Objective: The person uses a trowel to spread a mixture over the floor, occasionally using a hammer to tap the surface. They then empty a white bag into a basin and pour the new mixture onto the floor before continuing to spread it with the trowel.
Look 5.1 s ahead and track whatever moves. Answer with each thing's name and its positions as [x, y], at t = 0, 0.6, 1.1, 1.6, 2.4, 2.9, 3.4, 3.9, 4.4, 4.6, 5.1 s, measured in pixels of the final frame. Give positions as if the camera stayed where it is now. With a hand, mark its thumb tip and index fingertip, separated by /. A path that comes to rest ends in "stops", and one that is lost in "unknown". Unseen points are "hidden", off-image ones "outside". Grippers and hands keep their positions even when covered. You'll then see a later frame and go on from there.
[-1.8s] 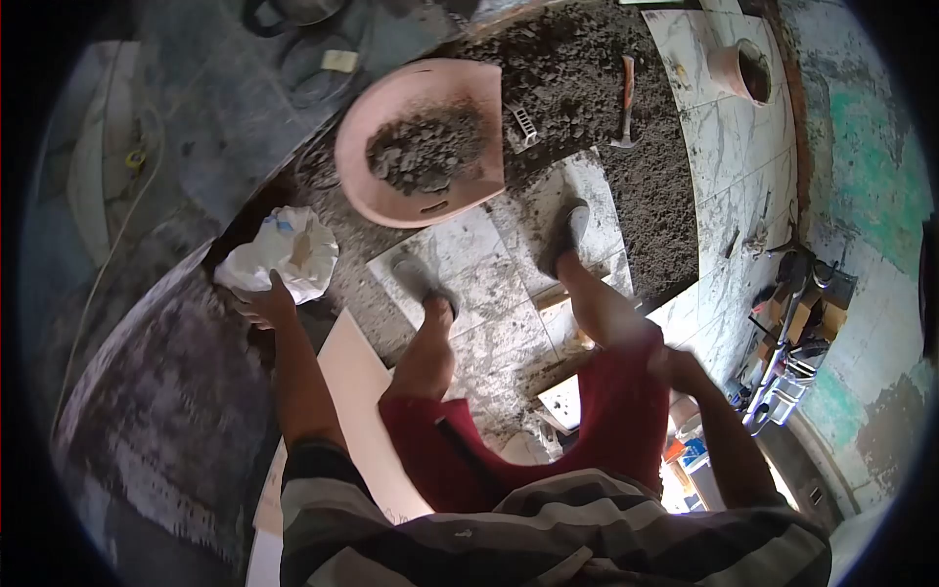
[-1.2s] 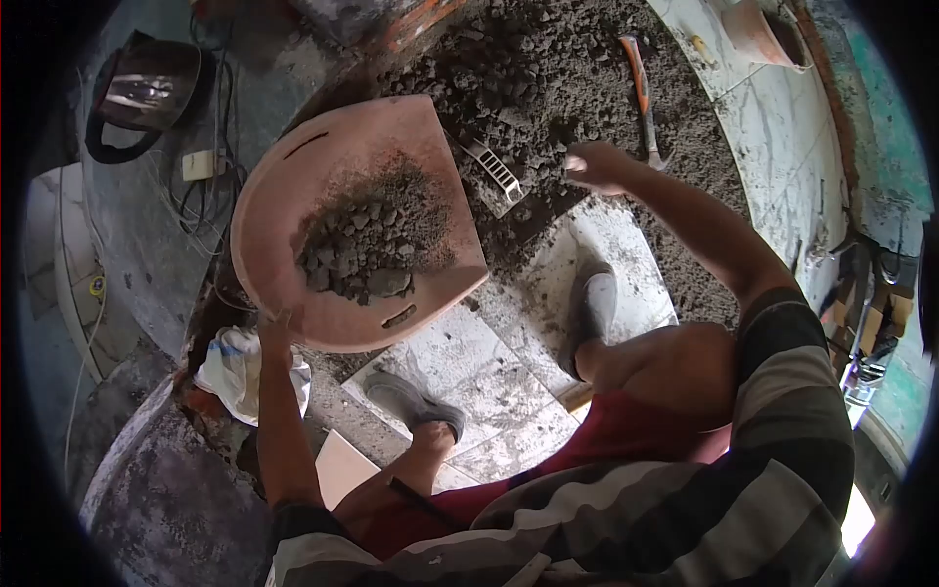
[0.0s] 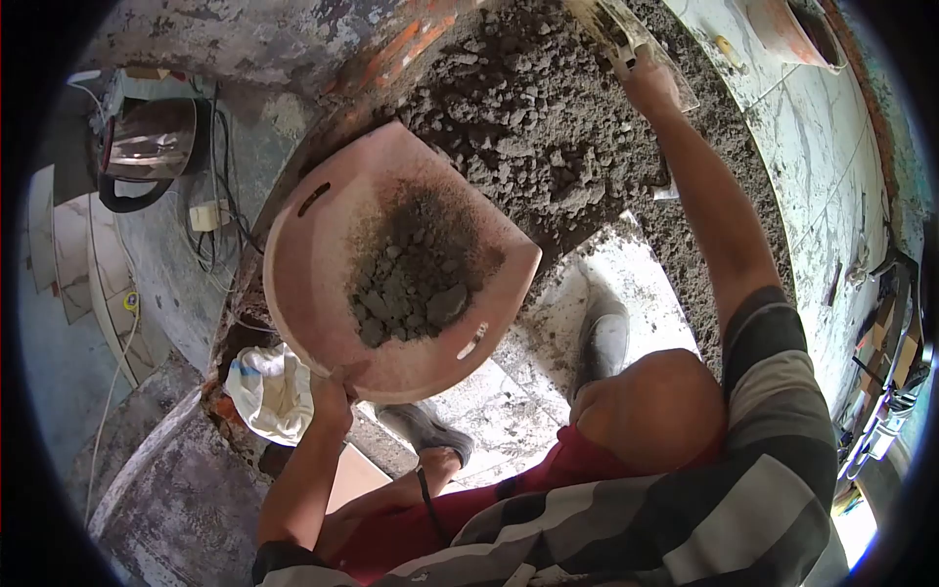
pink plastic scoop basin: [398, 267] [408, 251] [401, 269] [383, 282] [403, 275] [390, 277] [386, 279] [397, 278] stops
long flat float trowel: [634, 44] [590, 87] [497, 170] [573, 67] [482, 164] [543, 155] [490, 138] [487, 179] [756, 231] [757, 240] [757, 240]
orange-handled claw hammer: [665, 192] [665, 192] [665, 192] [665, 192] [665, 192] [665, 192] [665, 192] [665, 192] [665, 192] [665, 192] [583, 87]
left hand: [343, 367]/[361, 363] [351, 356]/[362, 349] [340, 369]/[351, 364] [325, 376]/[341, 374] [336, 367]/[347, 364] [337, 367]/[349, 361] [334, 372]/[336, 363] [332, 369]/[346, 366] stops
right hand: [612, 71]/[631, 55] [583, 126]/[586, 111] [512, 214]/[511, 200] [569, 102]/[575, 87] [507, 198]/[503, 184] [545, 194]/[554, 175] [509, 177]/[510, 164] [515, 210]/[498, 186] [731, 239]/[748, 239] [724, 206]/[748, 207] [610, 122]/[612, 120]

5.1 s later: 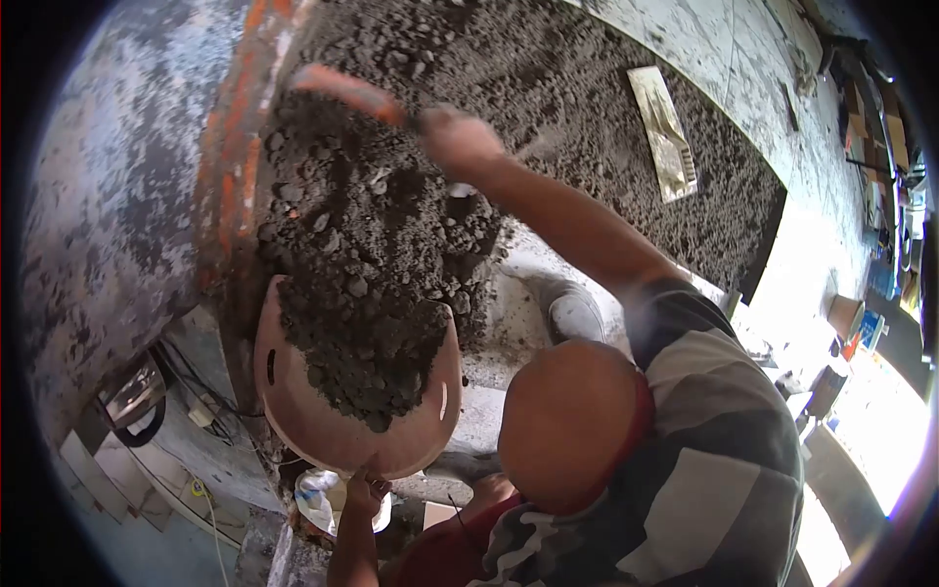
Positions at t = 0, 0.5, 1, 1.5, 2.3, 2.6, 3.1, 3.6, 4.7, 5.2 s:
pink plastic scoop basin: [357, 382] [358, 385] [357, 383] [357, 388] [361, 387] [361, 387] [360, 386] [333, 379] [365, 375] [365, 375]
long flat float trowel: [662, 134] [663, 141] [640, 160] [623, 25] [598, 24] [551, 35] [617, 69] [691, 143] [659, 149] [749, 209]
orange-handled claw hammer: [393, 113] [350, 135] [350, 135] [350, 135] [350, 135] [350, 135] [350, 135] [350, 135] [343, 137] [313, 203]
left hand: [364, 465]/[374, 456] [365, 465]/[375, 456] [363, 465]/[372, 459] [362, 467]/[370, 459] [363, 465]/[371, 458] [362, 465]/[368, 460] [362, 469]/[370, 463] [374, 478]/[381, 493] [378, 144]/[384, 126] [357, 197]/[353, 174]
right hand: [429, 134]/[434, 126] [665, 147]/[695, 143] [656, 192]/[669, 189] [611, 58]/[623, 39] [582, 69]/[596, 61] [550, 75]/[561, 73] [590, 110]/[595, 100] [655, 171]/[657, 172] [644, 188]/[648, 182] [717, 209]/[719, 212]

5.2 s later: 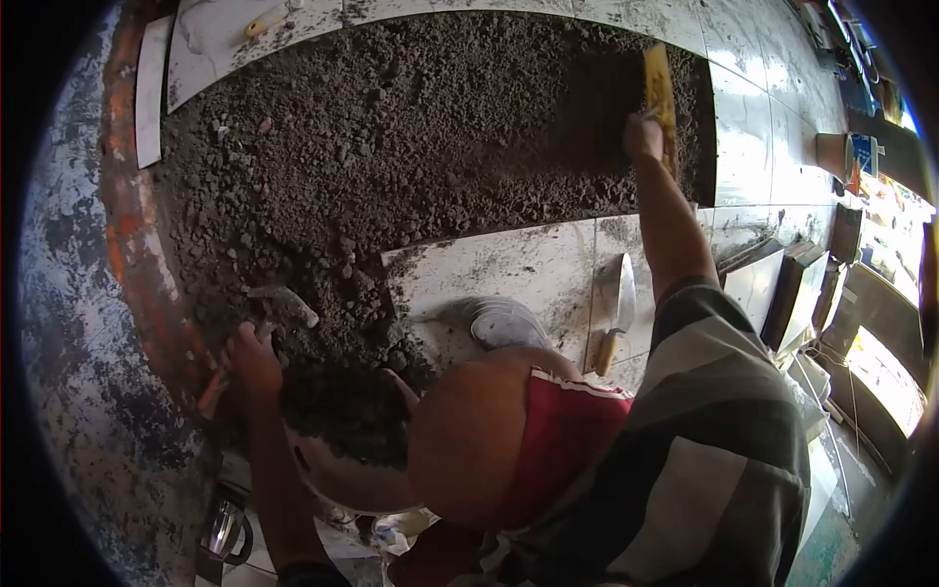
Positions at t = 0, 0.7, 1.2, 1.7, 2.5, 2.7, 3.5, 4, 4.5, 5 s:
long flat float trowel: [660, 110] [582, 104] [667, 132] [540, 102] [316, 223] [308, 162] [263, 250] [241, 233] [232, 255] [269, 265]
orange-handled claw hammer: [246, 352] [299, 380] [286, 354] [294, 381] [322, 448] [332, 461] [354, 490] [364, 497] [374, 487] [375, 481]
left hand: [265, 340]/[251, 328] [307, 386]/[294, 378] [307, 362]/[290, 343] [309, 382]/[296, 370] [323, 446]/[327, 452] [335, 460]/[341, 467] [356, 488]/[363, 494] [358, 488]/[365, 495] [374, 482]/[379, 484] [378, 484]/[382, 486]
right hand: [625, 125]/[631, 125] [602, 145]/[607, 143] [638, 153]/[640, 150] [533, 130]/[546, 137] [337, 257]/[347, 235] [328, 208]/[335, 194] [295, 269]/[303, 251] [255, 242]/[261, 230] [260, 269]/[260, 258] [305, 293]/[313, 280]

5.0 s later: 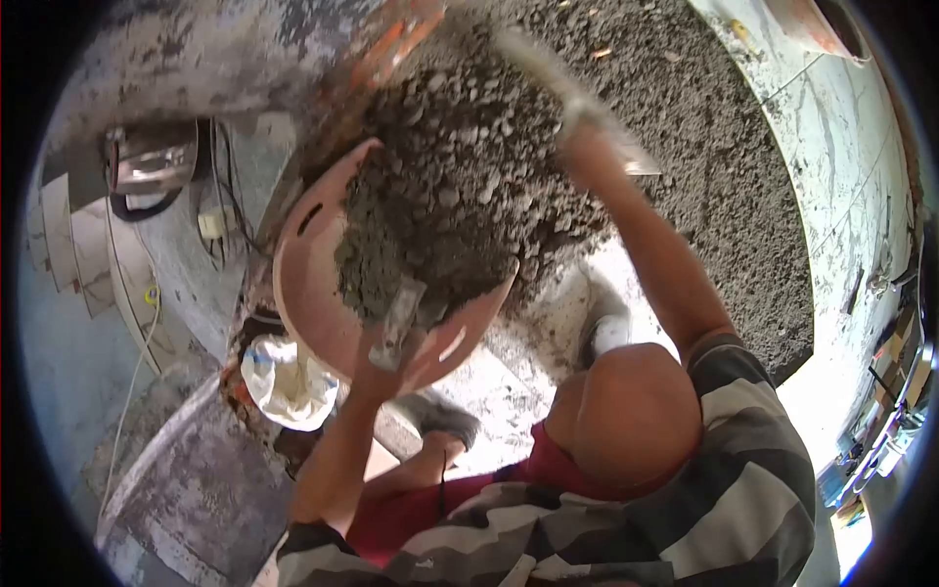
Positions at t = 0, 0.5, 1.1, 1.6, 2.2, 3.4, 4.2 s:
long flat float trowel: [575, 100] [505, 174] [542, 149] [513, 84] [476, 155] [604, 132] [654, 109]
orange-handled claw hammer: [396, 327] [374, 340] [373, 343] [353, 360] [362, 343] [396, 344] [364, 358]
left hand: [416, 336]/[410, 341] [400, 347]/[393, 354] [404, 351]/[398, 332] [381, 371]/[377, 362] [387, 349]/[384, 345] [419, 361]/[413, 359] [389, 375]/[382, 372]
right hand: [566, 148]/[574, 150] [500, 227]/[507, 228] [521, 193]/[530, 192] [505, 121]/[517, 124] [491, 178]/[494, 160] [583, 161]/[600, 135] [623, 125]/[635, 117]

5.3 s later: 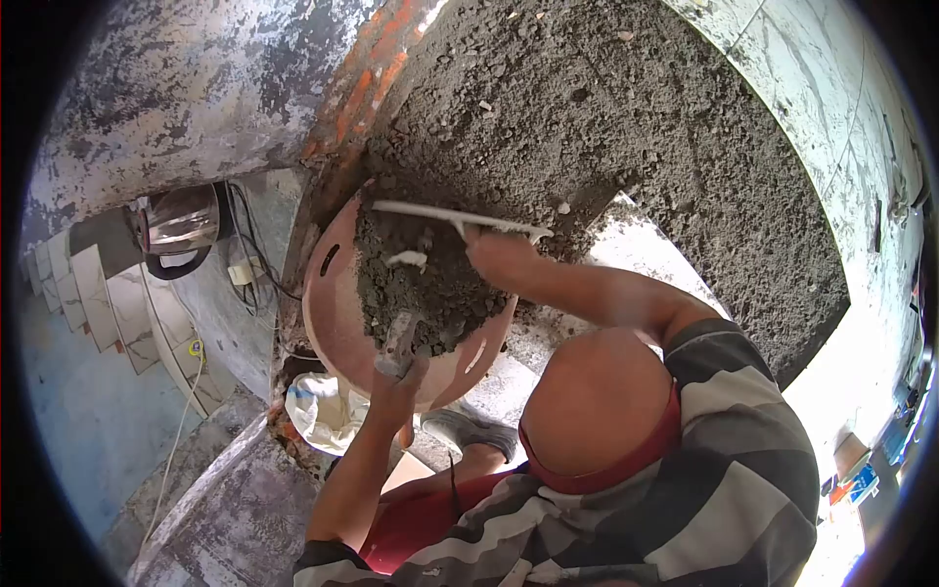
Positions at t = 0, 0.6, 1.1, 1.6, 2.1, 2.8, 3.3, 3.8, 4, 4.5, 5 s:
long flat float trowel: [462, 219] [441, 222] [686, 141] [706, 160] [668, 166] [695, 121] [658, 136] [670, 141] [719, 139] [750, 129] [762, 110]
orange-handled claw hammer: [396, 345] [374, 367] [419, 291] [481, 117] [505, 113] stops
left hand: [423, 363]/[418, 366] [398, 372]/[395, 378] [437, 263]/[431, 267] [455, 119]/[438, 90] [443, 173]/[434, 152] [437, 206]/[434, 187] [444, 206]/[442, 185] [447, 210]/[448, 191] [455, 209]/[455, 188] [488, 178]/[485, 162] [500, 164]/[492, 149]
right hand: [481, 249]/[472, 219] [460, 237]/[446, 223] [665, 159]/[690, 157] [702, 200]/[716, 182] [668, 209]/[666, 189] [695, 164]/[688, 141] [668, 177]/[660, 156] [680, 173]/[689, 157] [695, 171]/[710, 157] [746, 159]/[753, 139] [753, 135]/[764, 122]

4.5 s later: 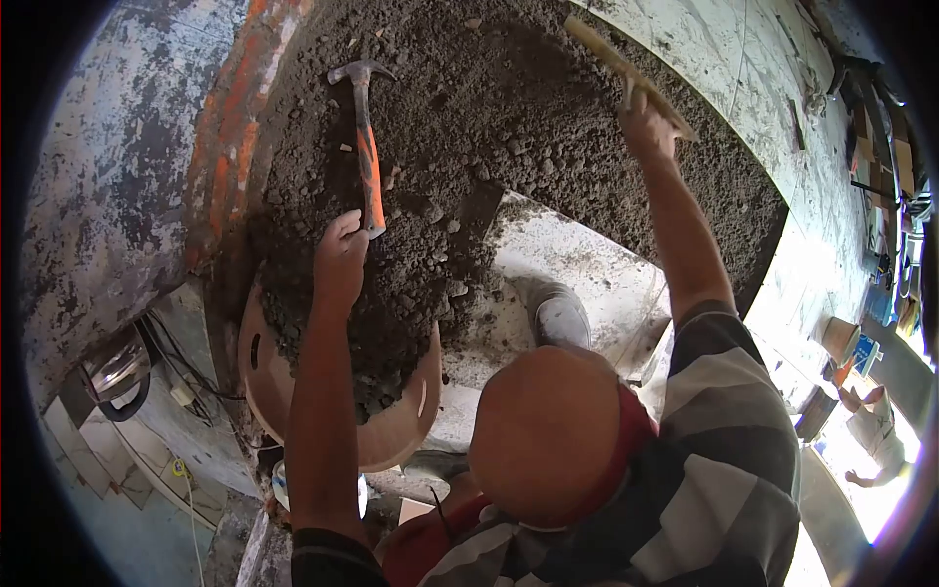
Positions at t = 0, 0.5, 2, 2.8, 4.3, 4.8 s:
long flat float trowel: [631, 76] [641, 52] [601, 40] [511, 106] [350, 230] [338, 224]
orange-handled claw hammer: [367, 147] [366, 143] [308, 227] [283, 401] [287, 538] [278, 530]
left hand: [361, 231]/[356, 213] [372, 208]/[361, 194] [348, 285]/[338, 294] [325, 450]/[317, 450] [330, 562]/[324, 564] [322, 555]/[315, 556]
right hand: [635, 108]/[637, 85] [637, 80]/[646, 64] [580, 64]/[587, 55] [513, 140]/[522, 133] [369, 254]/[373, 228] [361, 277]/[372, 266]

